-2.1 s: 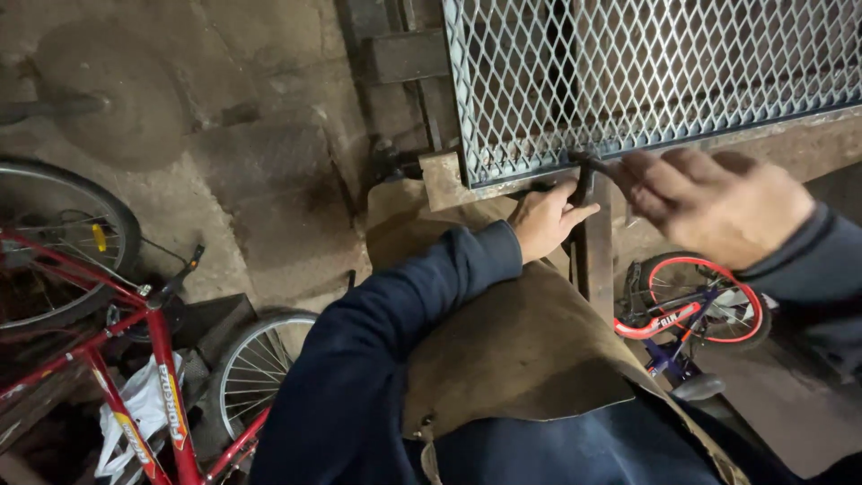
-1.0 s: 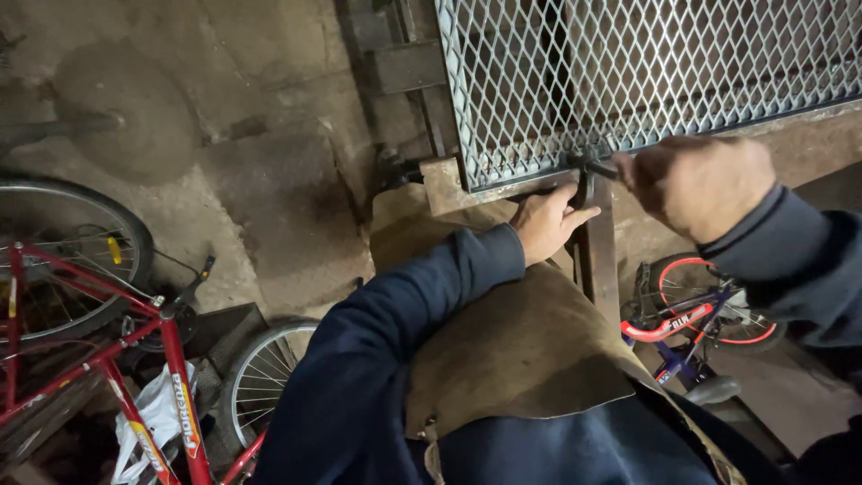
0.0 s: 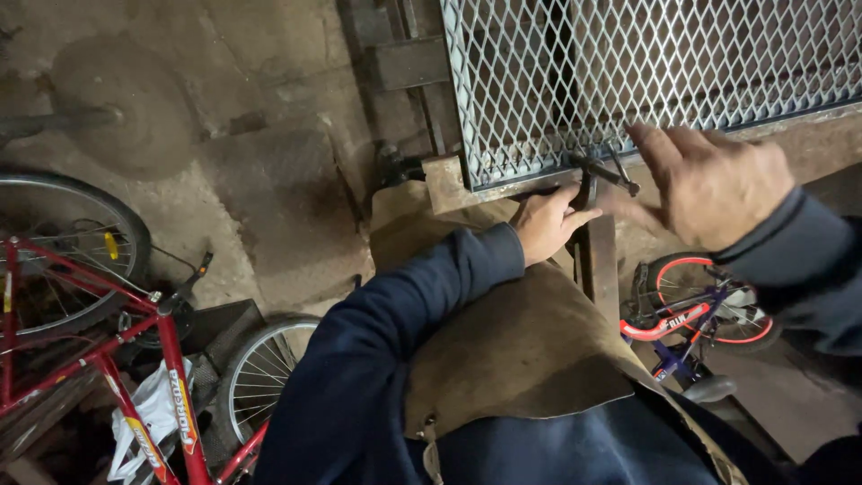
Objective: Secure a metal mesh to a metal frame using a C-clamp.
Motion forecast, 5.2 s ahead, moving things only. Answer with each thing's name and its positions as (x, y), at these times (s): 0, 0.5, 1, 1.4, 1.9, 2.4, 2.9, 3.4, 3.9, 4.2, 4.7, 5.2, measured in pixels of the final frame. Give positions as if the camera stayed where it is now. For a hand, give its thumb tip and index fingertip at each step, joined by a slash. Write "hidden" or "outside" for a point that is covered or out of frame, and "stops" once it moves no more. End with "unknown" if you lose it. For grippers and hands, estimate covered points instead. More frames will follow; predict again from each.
left hand: (595, 215)/(587, 189) (597, 215)/(581, 197) (598, 212)/(577, 202) (598, 213)/(582, 192) (600, 215)/(584, 192) (600, 216)/(585, 186) (600, 215)/(584, 184) (602, 214)/(583, 184) (610, 211)/(599, 186) (611, 200)/(604, 200) (607, 218)/(574, 202) (611, 192)/(596, 192)
right hand: (623, 200)/(631, 146) (662, 214)/(627, 159) (650, 194)/(615, 142) (658, 200)/(634, 165) (654, 189)/(603, 157) (663, 215)/(615, 168) (674, 192)/(627, 168) (661, 180)/(601, 155) (659, 179)/(623, 141) (657, 166)/(637, 133) (626, 196)/(679, 193) (630, 190)/(650, 207)

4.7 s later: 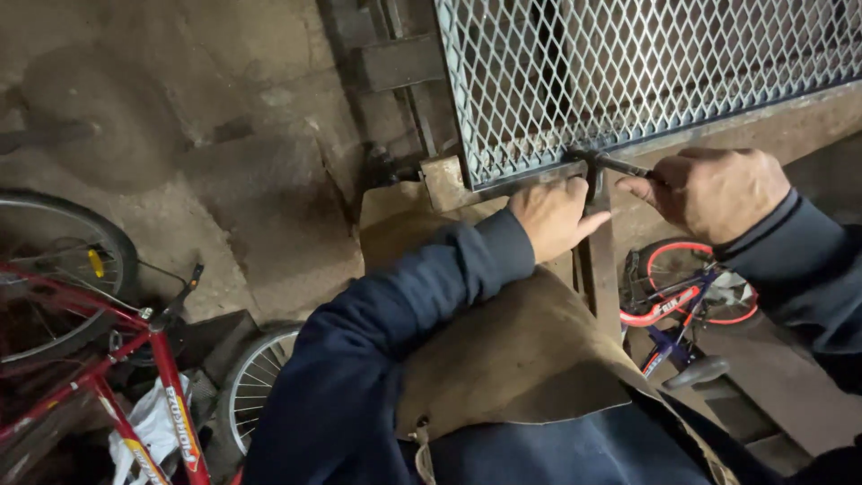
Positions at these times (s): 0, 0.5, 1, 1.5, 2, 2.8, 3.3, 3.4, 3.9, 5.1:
dark steel C-clamp: (595, 172) (596, 170) (592, 169) (591, 175) (589, 168) (592, 157) (611, 170) (604, 173) (616, 168) (620, 163)
left hand: (608, 212)/(575, 198) (612, 187)/(595, 187) (607, 189)/(585, 200) (608, 192)/(594, 189) (605, 192)/(588, 190) (607, 198)/(587, 187) (607, 205)/(596, 194) (604, 202)/(596, 186) (608, 207)/(596, 190) (544, 143)/(498, 88)
right hand: (629, 191)/(680, 185) (631, 184)/(650, 200) (633, 202)/(629, 158) (666, 172)/(601, 168) (655, 158)/(662, 135) (617, 166)/(642, 171) (618, 170)/(615, 180) (622, 162)/(612, 169) (645, 223)/(628, 182) (655, 187)/(664, 181)

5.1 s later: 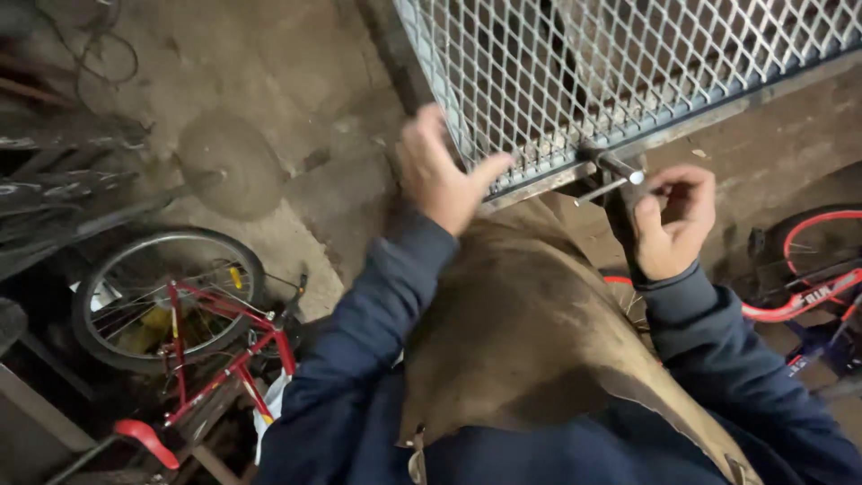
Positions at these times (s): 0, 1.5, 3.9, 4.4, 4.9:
left hand: (512, 162)/(453, 121) (501, 148)/(464, 126) unknown
right hand: (635, 194)/(653, 183) (524, 278)/(534, 270) outside outside outside

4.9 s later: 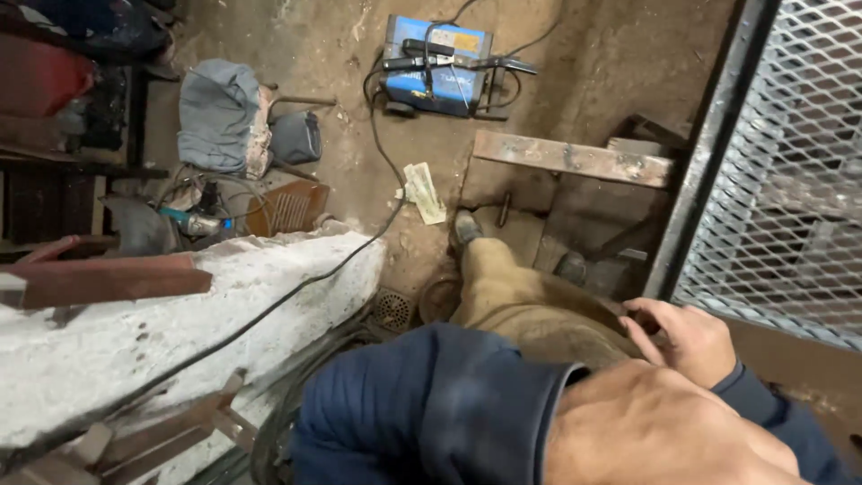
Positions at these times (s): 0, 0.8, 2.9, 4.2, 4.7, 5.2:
left hand: outside/(791, 478) (371, 169)/(365, 169) outside outside outside outside
right hand: (621, 325)/(627, 307) (465, 169)/(469, 150) outside outside outside outside

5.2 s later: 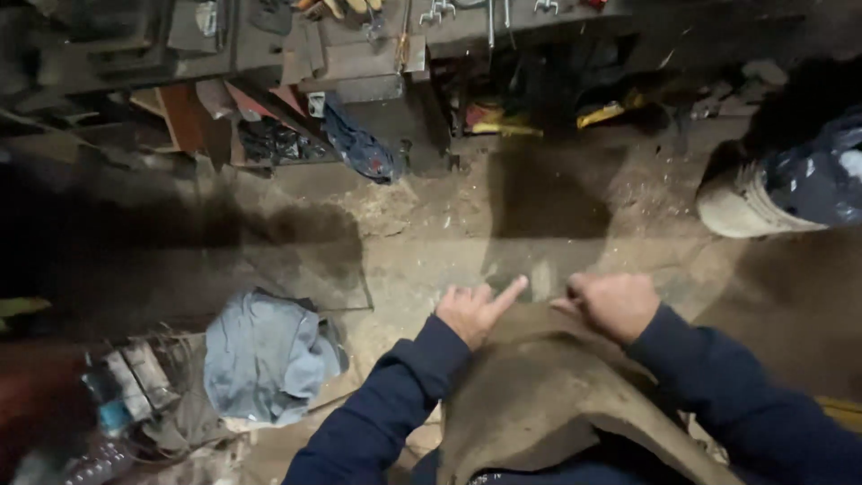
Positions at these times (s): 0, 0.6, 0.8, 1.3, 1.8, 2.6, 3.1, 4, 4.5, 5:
worn grey-brown C-clamp: hidden outside outside outside outside outside (522, 45) outside outside outside
left hand: (489, 305)/(522, 278) (464, 110)/(456, 98) (469, 90)/(456, 75) (445, 48)/(434, 38) outside (397, 6)/(397, 15) outside outside outside outside
right hand: (558, 306)/(583, 294) (535, 68)/(541, 44) (514, 31)/(528, 11) outside outside outside (542, 61)/(549, 54) outside outside outside

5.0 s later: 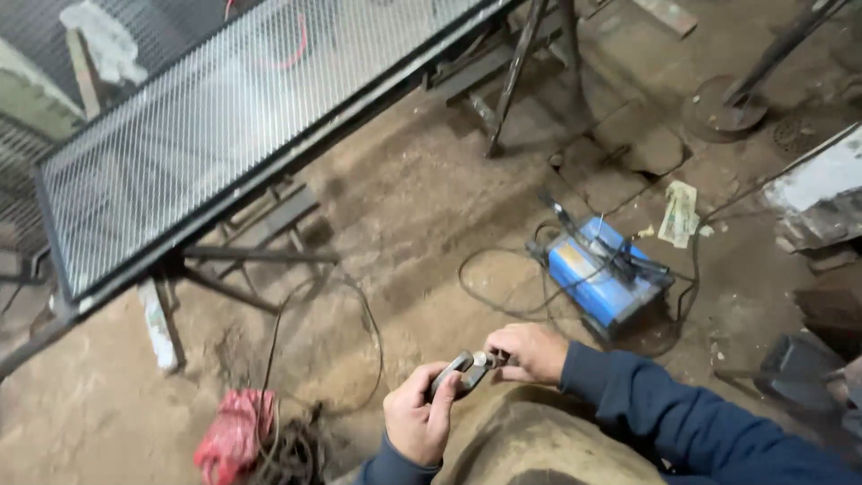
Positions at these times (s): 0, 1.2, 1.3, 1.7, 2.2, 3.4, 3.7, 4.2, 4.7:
worn grey-brown C-clamp: (463, 375) (457, 31) outside outside outside (558, 1) outside outside outside
left hand: (452, 376)/(454, 368) outside outside outside outside outside outside outside outside
right hand: (494, 380)/(493, 358) (485, 45)/(483, 23) (521, 7)/outside outside outside outside outside outside outside

